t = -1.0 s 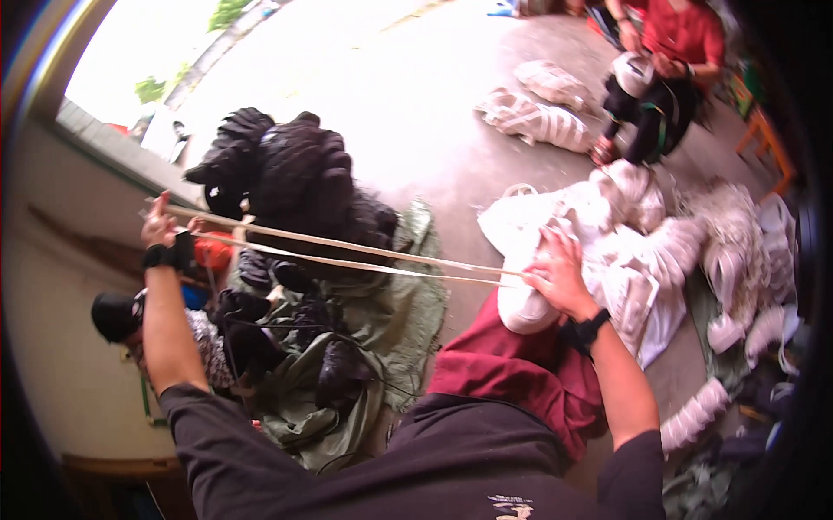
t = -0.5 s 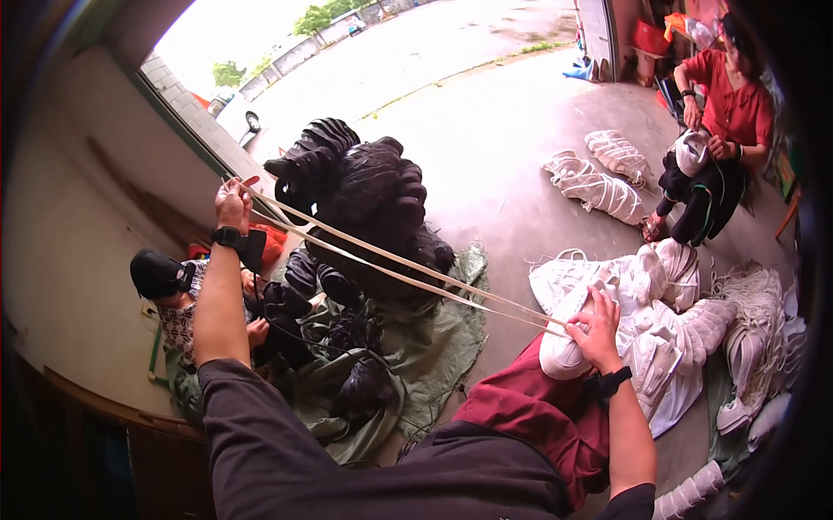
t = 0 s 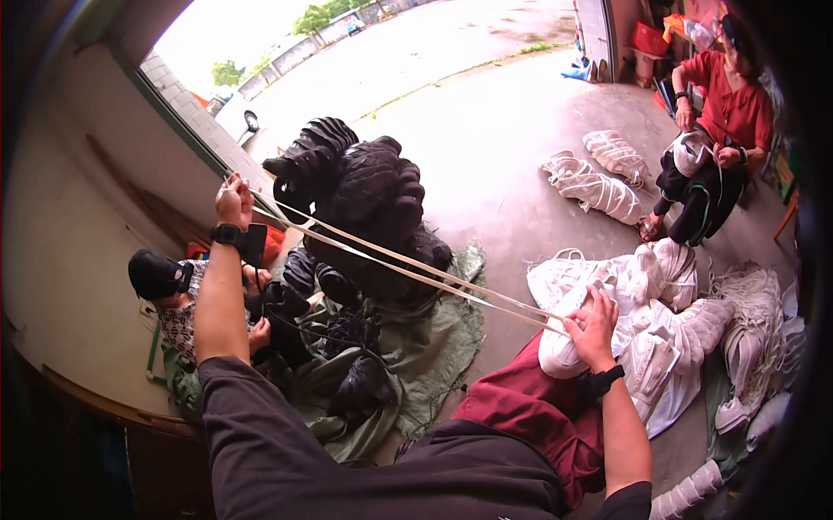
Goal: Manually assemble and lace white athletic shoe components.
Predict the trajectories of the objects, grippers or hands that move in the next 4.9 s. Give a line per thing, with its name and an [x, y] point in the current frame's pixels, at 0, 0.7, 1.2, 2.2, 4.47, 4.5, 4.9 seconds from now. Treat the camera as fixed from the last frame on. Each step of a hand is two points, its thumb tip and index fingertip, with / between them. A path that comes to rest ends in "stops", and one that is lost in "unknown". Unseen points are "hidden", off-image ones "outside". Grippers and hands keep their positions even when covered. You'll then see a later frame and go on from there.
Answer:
white shoelace: [397, 257] [441, 271] [478, 287] [569, 312] [671, 373] [664, 370] [635, 350]
left hand: [239, 173]/[241, 170] [243, 184]/[246, 180] [248, 192]/[251, 189] [237, 217]/[238, 208] [276, 158]/[276, 149] [270, 157]/[269, 149] [248, 169]/[253, 164]
right hand: [570, 323]/[573, 319] [566, 322]/[575, 310] [588, 324]/[594, 325] [700, 393]/[698, 385] unknown

